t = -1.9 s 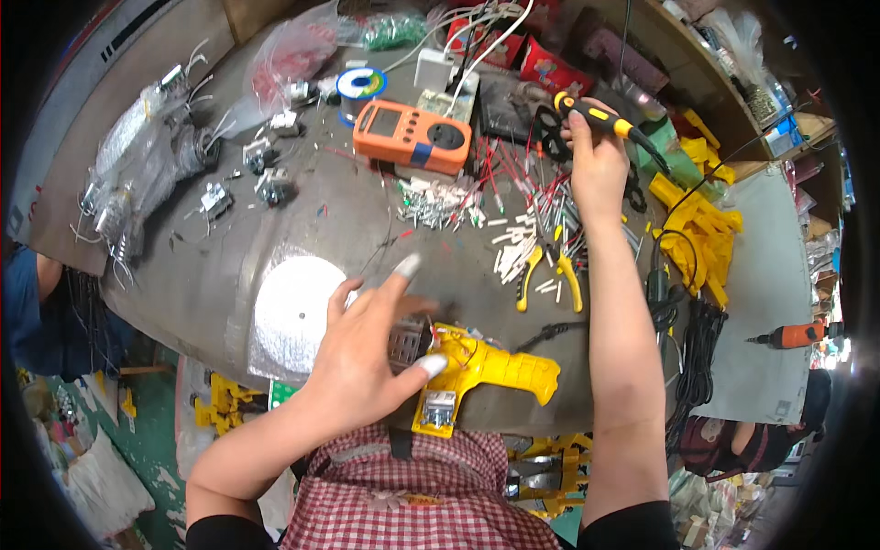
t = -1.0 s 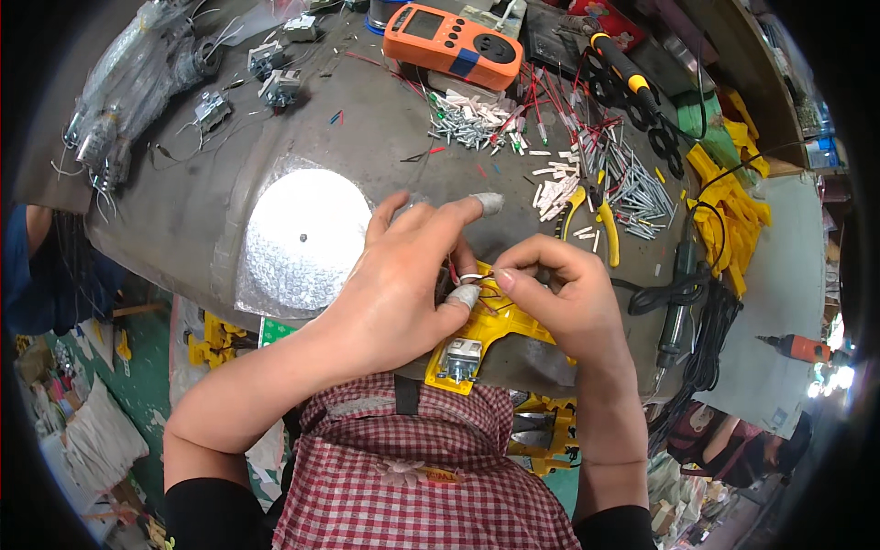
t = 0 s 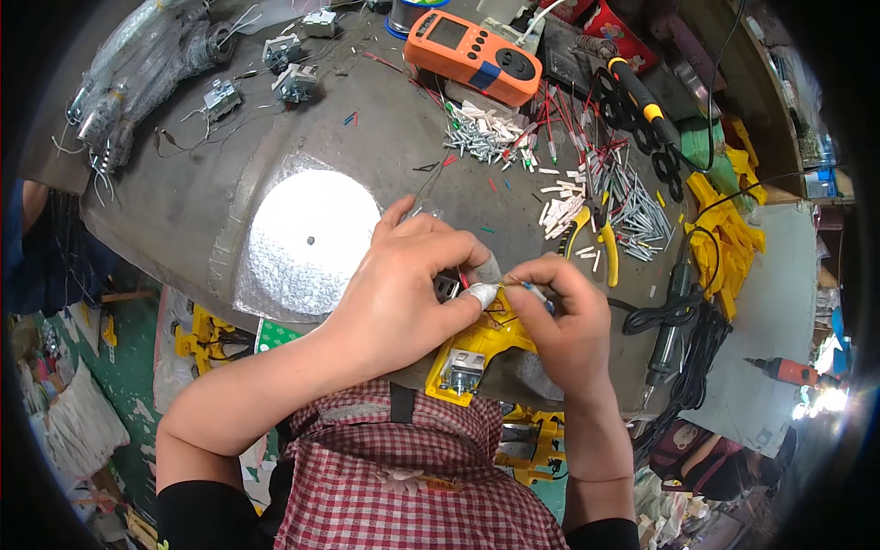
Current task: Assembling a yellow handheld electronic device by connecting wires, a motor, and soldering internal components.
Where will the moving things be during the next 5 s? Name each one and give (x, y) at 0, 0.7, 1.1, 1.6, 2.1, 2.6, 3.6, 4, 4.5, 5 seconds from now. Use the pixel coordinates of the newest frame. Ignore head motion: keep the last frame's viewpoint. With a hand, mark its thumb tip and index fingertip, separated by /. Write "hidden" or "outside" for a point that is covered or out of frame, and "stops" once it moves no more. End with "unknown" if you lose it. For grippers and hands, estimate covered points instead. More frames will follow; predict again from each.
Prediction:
yellow and black soldering iron: (623, 71) (623, 71) (623, 71) (623, 73) (730, 177) (669, 192) (651, 172) (625, 179) (620, 175) (600, 155)
thin solder wire strand: hidden hidden hidden (429, 316) (399, 183) (403, 172) (399, 185) (404, 189) (398, 185) (393, 181)
left hand: (468, 296)/(473, 271) (467, 294)/(466, 277) (363, 297)/(377, 242) (383, 317)/(414, 297) (421, 293)/(451, 263) (425, 276)/(451, 251) (419, 292)/(443, 269) (429, 298)/(454, 276) (430, 295)/(458, 271) (405, 279)/(424, 256)
right hand: (502, 295)/(510, 283) (503, 294)/(514, 285) (514, 308)/(515, 275) (619, 115)/(631, 105) (760, 156)/(737, 144) (703, 149)/(675, 154) (683, 129)/(659, 148) (648, 120)/(627, 146) (638, 115)/(619, 144) (628, 104)/(608, 131)

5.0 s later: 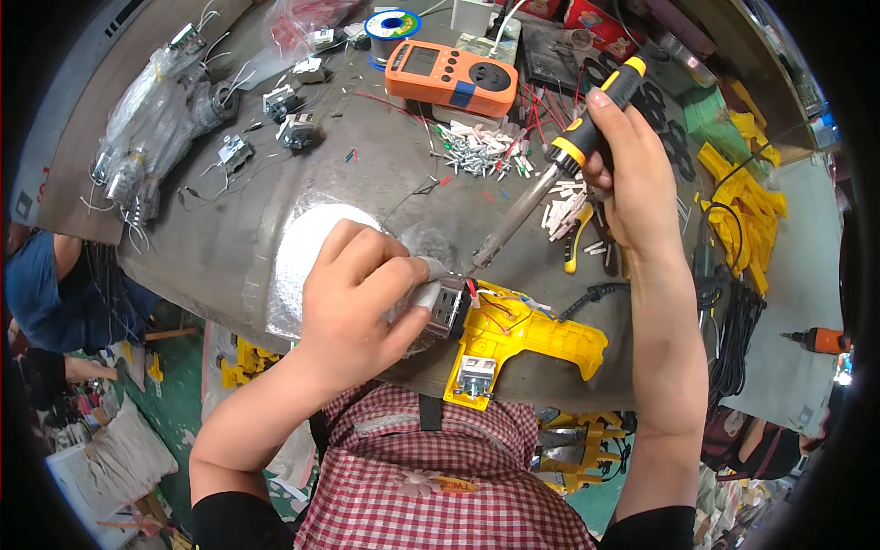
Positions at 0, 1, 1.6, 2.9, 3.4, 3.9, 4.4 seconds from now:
yellow and black soldering iron: (569, 151) (580, 153) (607, 328) (599, 331) (605, 337) (613, 346) (610, 352)
thin solder wire strand: (395, 208) (395, 210) (408, 219) (409, 196) stops
left hand: (410, 296)/(421, 274) (411, 294)/(421, 265) (416, 366)/(433, 347) (416, 316)/(432, 283) (446, 345)/(455, 327) (443, 343)/(464, 334) (437, 351)/(460, 342)
right hand: (596, 91)/(585, 124) (613, 102)/(598, 122) (674, 301)/(649, 293) (665, 317)/(652, 300) (649, 314)/(643, 299) (656, 320)/(649, 305) (655, 337)/(649, 317)

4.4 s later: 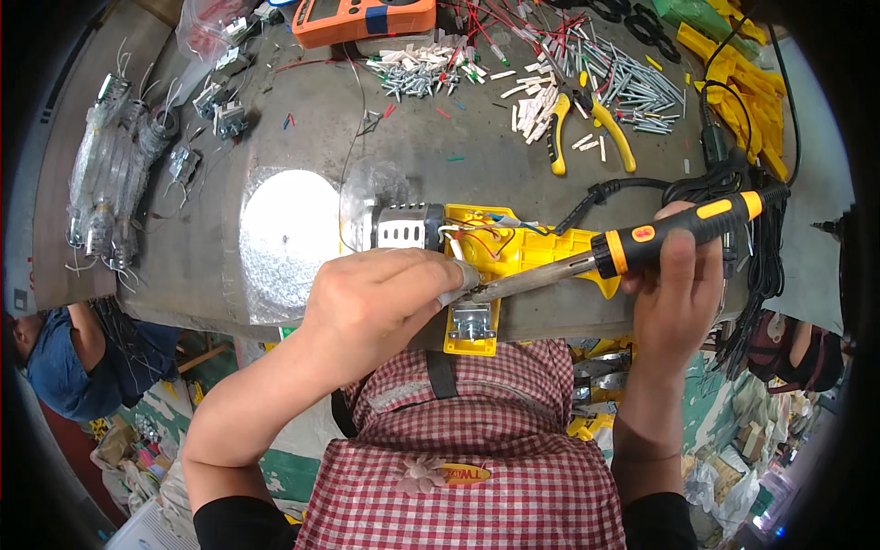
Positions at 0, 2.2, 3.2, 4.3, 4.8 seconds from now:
yellow and black soldering iron: (617, 252) hidden (633, 249) (637, 239) (631, 240)
thin solder wire strand: (353, 140) (353, 140) (353, 140) (372, 160) (378, 163)
left hand: (426, 298)/(444, 282) (433, 303)/(455, 268) (436, 291)/(442, 225) (402, 310)/(428, 287) (426, 310)/(444, 281)

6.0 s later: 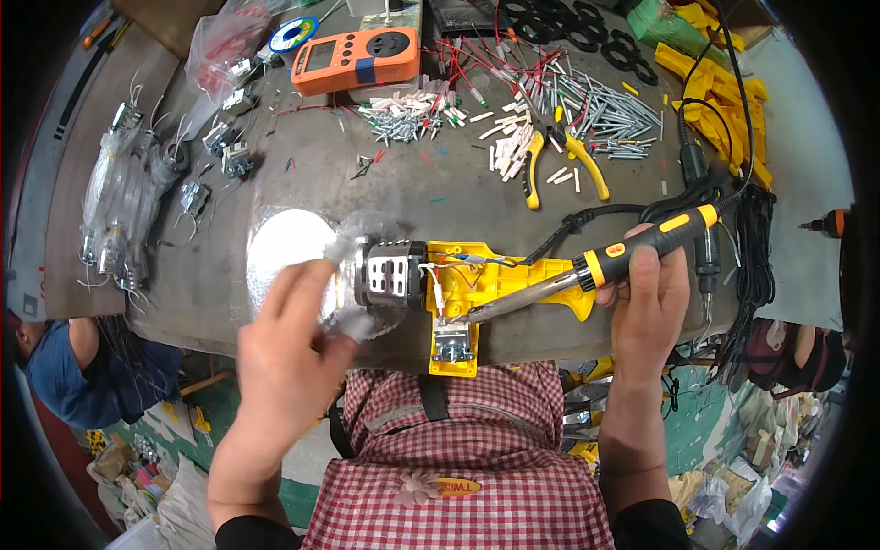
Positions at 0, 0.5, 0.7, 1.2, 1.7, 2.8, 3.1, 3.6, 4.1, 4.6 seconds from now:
yellow and black soldering iron: (595, 268) (593, 272) (595, 268) (596, 269) (601, 262) outside stops
left hand: (335, 311)/(340, 245) (439, 306)/(454, 286) (429, 312)/(446, 289) (439, 311)/(458, 281) (442, 308)/(459, 283) (443, 320)/(459, 293) (440, 320)/(458, 288) (442, 317)/(455, 289) (443, 318)/(451, 291) (437, 316)/(442, 294)
right hand: (645, 242)/(628, 232) (638, 245)/(630, 234) (642, 239)/(631, 231) (644, 240)/(630, 233) (665, 238)/(645, 228) (493, 251)/(484, 227) (471, 245)/(472, 231) (465, 236)/(465, 230) (464, 253)/(466, 243) (435, 253)/(443, 243)

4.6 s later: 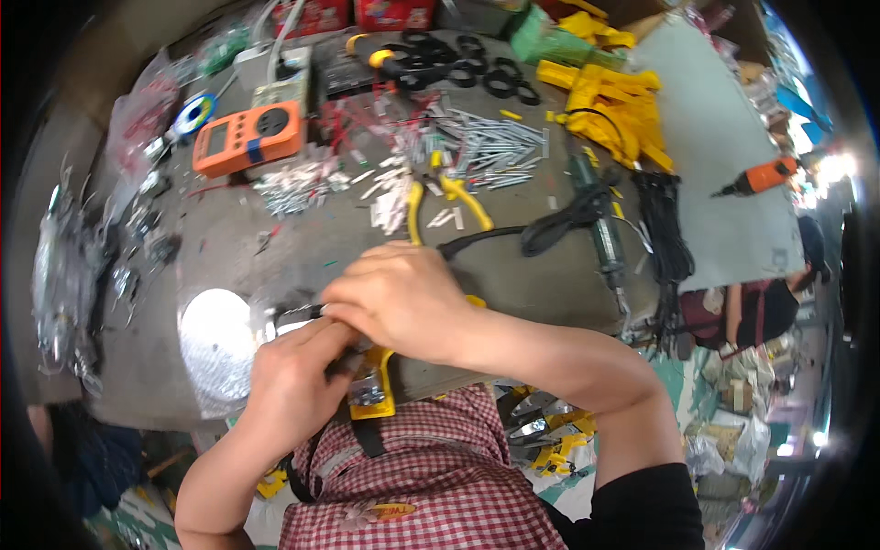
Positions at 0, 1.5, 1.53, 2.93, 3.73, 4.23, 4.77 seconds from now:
bundled black power cord: (558, 225) (558, 225) (558, 225) (558, 225) (558, 225) (572, 220) (581, 225)
left hand: (354, 363)/(354, 343) (339, 371)/(350, 346) (339, 370)/(351, 345) (314, 369)/(352, 343) (331, 383)/(362, 347) (380, 419)/(409, 394) (348, 425)/(357, 402)
right hand: (341, 309)/(347, 298) (375, 411)/(383, 359) (375, 411)/(384, 360) (373, 413)/(382, 364) (376, 416)/(387, 368) (481, 260)/(470, 245) (630, 182)/(632, 166)

